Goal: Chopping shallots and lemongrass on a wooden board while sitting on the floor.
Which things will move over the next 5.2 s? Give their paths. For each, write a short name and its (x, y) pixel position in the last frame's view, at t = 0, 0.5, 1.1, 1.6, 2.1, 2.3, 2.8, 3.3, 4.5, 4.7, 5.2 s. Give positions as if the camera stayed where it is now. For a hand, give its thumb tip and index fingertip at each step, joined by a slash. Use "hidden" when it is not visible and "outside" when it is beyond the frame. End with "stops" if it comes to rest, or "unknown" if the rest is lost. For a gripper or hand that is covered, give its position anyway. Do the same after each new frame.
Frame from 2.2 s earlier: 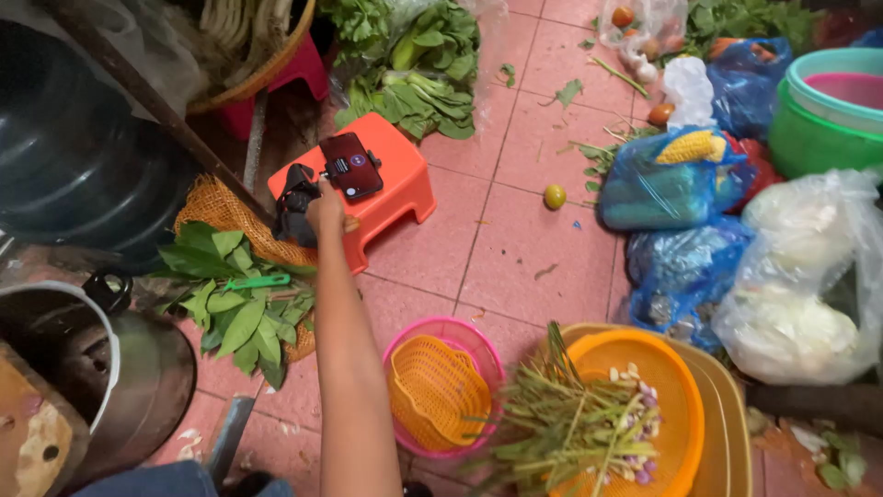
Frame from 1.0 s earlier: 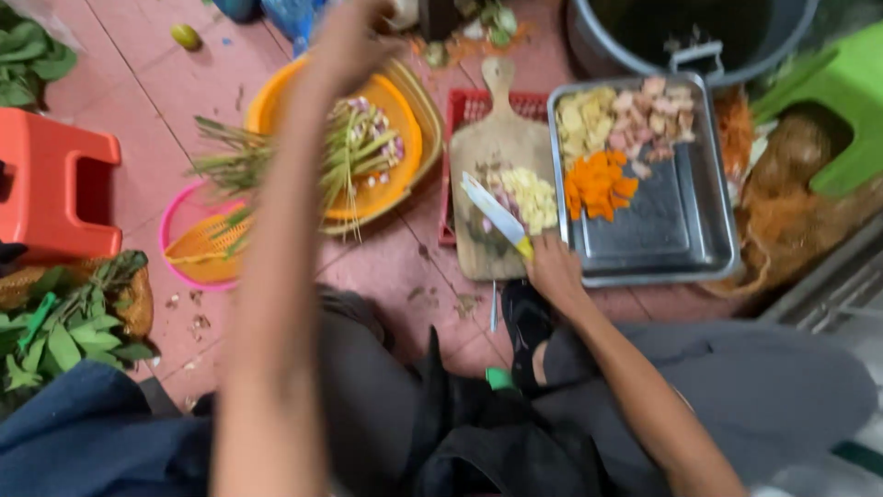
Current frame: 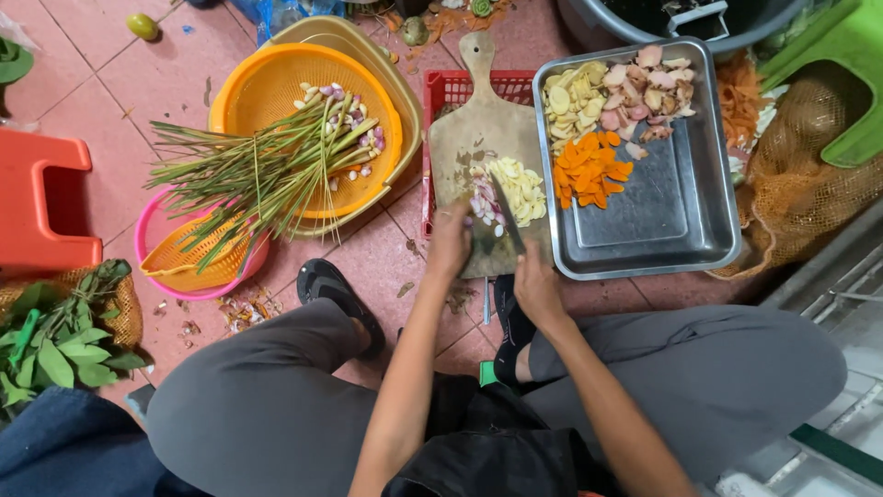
yellow-handled kitchen knife: (508, 218) (483, 234) (492, 255) (482, 236) (474, 248) (495, 220) (501, 218) (531, 211) (469, 205) (464, 202) (463, 195)
peeled purple shallot: hidden hidden hidden hidden hidden hidden hidden (377, 130) (478, 224) (477, 223) (467, 228)
left hand: (463, 224)/(465, 208) (462, 221)/(461, 215) (464, 223)/(463, 218) (464, 225)/(465, 218) (412, 224)/(411, 216) (347, 206)/(342, 197) (371, 145)/(370, 138) (389, 136)/(380, 125) (470, 222)/(477, 214) (471, 224)/(477, 217) (473, 238)/(468, 223)
right hand: (520, 256)/(524, 240) (497, 263)/(505, 265) (509, 287)/(517, 289) (498, 268)/(506, 269) (496, 272)/(505, 278) (507, 250)/(516, 261) (518, 255)/(512, 261) (548, 246)/(545, 245) (486, 246)/(485, 217) (481, 242)/(483, 217) (480, 237)/(484, 212)

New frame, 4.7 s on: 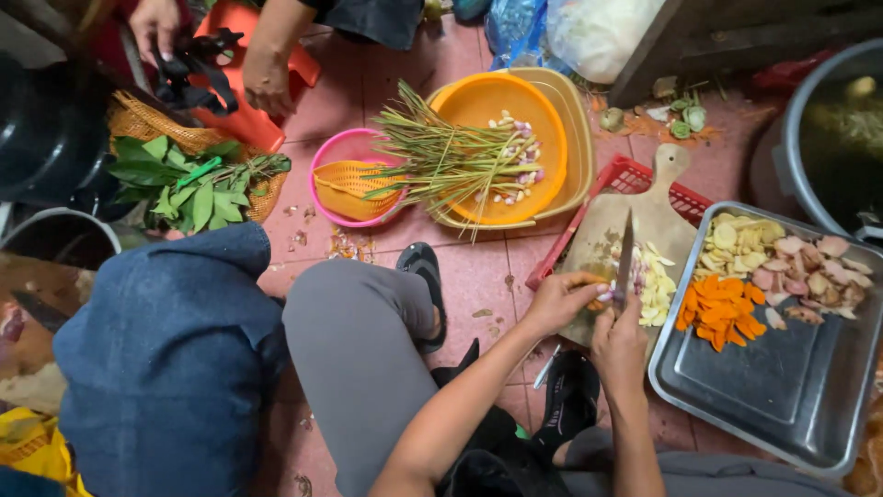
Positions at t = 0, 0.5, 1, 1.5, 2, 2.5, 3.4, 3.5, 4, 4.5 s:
yellow-handled kitchen knife: (624, 265) (617, 261) (626, 268) (641, 295) (613, 336) (613, 297) (614, 300) (617, 300) (608, 295) (603, 278)
peeled purple shallot: (607, 293) (598, 291) (594, 293) (581, 283) (593, 281) (609, 281) stops
left hand: (602, 290)/(608, 288) (599, 302)/(601, 287) (586, 292)/(597, 287) (578, 285)/(586, 282) (595, 282)/(592, 273) (603, 280)/(607, 275) (604, 279)/(608, 270) (601, 282)/(607, 271) stops
right hand: (608, 308)/(622, 289) (605, 305)/(622, 287) (601, 307)/(610, 289) (607, 327)/(612, 316) (595, 361)/(594, 362) (598, 344)/(621, 309) (601, 340)/(624, 310) (603, 338)/(626, 309) (596, 341)/(618, 308) (593, 330)/(612, 288)

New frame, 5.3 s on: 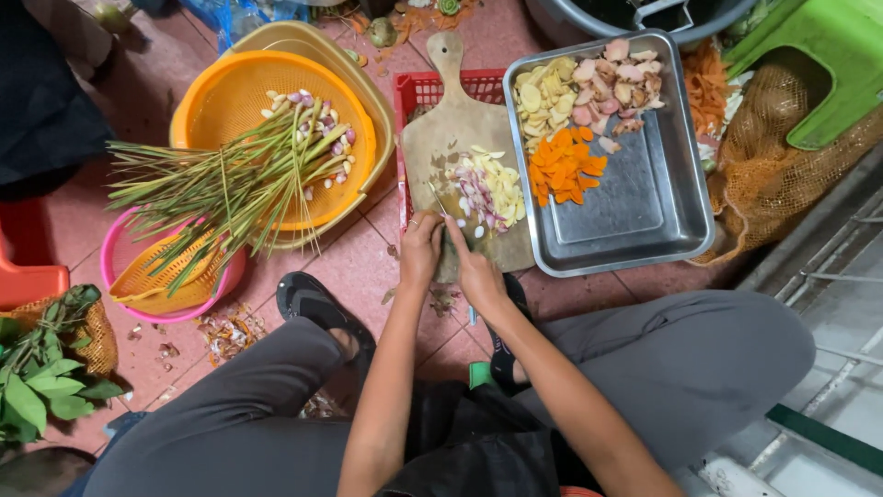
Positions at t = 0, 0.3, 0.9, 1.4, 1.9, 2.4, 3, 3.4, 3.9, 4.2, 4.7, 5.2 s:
yellow-handled kitchen knife: (444, 213) (458, 237) (461, 229) (457, 226) (457, 234) (459, 231) (447, 222) (464, 239) (450, 230) (446, 220) (465, 248) (465, 223)
left hand: (440, 225)/(440, 220) (439, 225)/(439, 220) (438, 231)/(432, 213) (446, 228)/(441, 224) (442, 223)/(436, 218) (438, 225)/(435, 219) (439, 226)/(436, 223) (438, 225)/(435, 222) (438, 224)/(437, 224) (438, 224)/(436, 223) (423, 225)/(423, 225) (324, 190)/(317, 177)
right hand: (468, 263)/(452, 218) (488, 292)/(475, 248) (483, 277)/(475, 236) (475, 272)/(469, 233) (478, 278)/(469, 239) (482, 278)/(472, 237) (473, 269)/(458, 225) (490, 287)/(479, 249) (477, 272)/(465, 236) (467, 261)/(457, 225) (488, 288)/(479, 254) (489, 259)/(480, 221)

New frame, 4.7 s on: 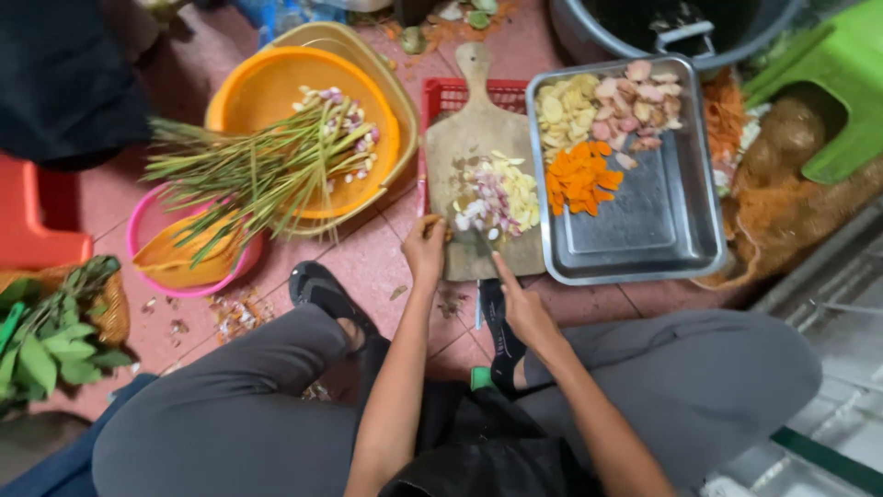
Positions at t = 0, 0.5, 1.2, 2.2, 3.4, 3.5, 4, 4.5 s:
yellow-handled kitchen knife: (484, 246) (488, 220) (501, 215) (484, 217) (496, 217) (499, 212) (507, 212) (507, 213)
peeled purple shallot: hidden hidden (356, 115) hidden hidden hidden (449, 230) (486, 218)
left hand: (444, 220)/(444, 219) (350, 176)/(345, 162) (375, 121)/(373, 116) (452, 271)/(433, 253) (476, 315)/(470, 311) (466, 295)/(459, 296) (458, 228)/(449, 224) (492, 218)/(482, 213)
right hand: (503, 287)/(497, 252) (508, 257)/(504, 219) (517, 260)/(518, 224) (494, 258)/(496, 222) (503, 255)/(504, 218) (507, 257)/(507, 219) (515, 252)/(521, 212) (514, 253)/(525, 210)

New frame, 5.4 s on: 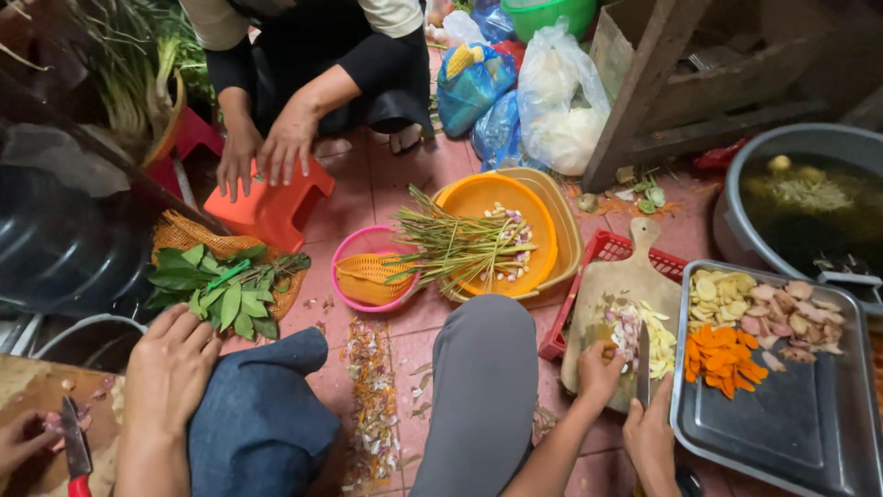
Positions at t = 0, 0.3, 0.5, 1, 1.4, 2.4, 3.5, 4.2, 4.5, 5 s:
yellow-handled kitchen knife: (643, 366) (640, 371) (630, 372) (625, 375) (625, 370) (621, 376) (602, 364) (600, 357) (608, 359) (598, 346)
peeled purple shallot: (617, 353) (604, 356) (596, 361) (596, 364) (594, 359) (590, 365) (595, 349) stops
left hand: (622, 355)/(614, 346) (607, 358)/(597, 349) (601, 360)/(592, 354) (601, 364)/(593, 358) (600, 361)/(591, 355) (595, 366)/(589, 361) (592, 352)/(595, 345) stops
right hand: (633, 398)/(675, 370) (632, 407)/(669, 380) (623, 403)/(660, 375) (619, 409)/(656, 380) (617, 405)/(654, 376) (613, 409)/(650, 381) (597, 416)/(612, 379) (599, 400)/(611, 362) (609, 412)/(620, 376) (597, 389)/(606, 351)

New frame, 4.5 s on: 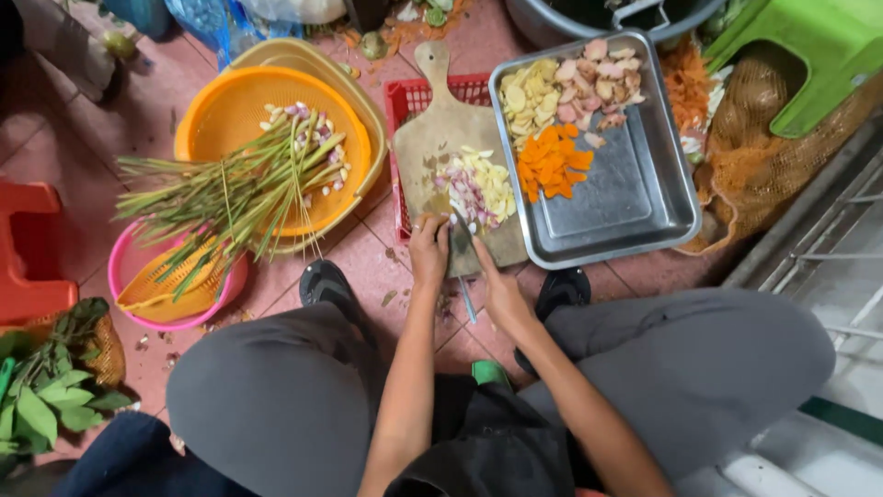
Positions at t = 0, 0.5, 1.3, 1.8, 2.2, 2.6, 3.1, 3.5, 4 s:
right hand: (488, 275)/(482, 238) (470, 261)/(459, 222) (476, 284)/(472, 249) (477, 286)/(470, 245) (474, 289)/(470, 246) (468, 280)/(467, 239) (482, 293)/(473, 252) (477, 286)/(470, 246) (470, 282)/(463, 236)

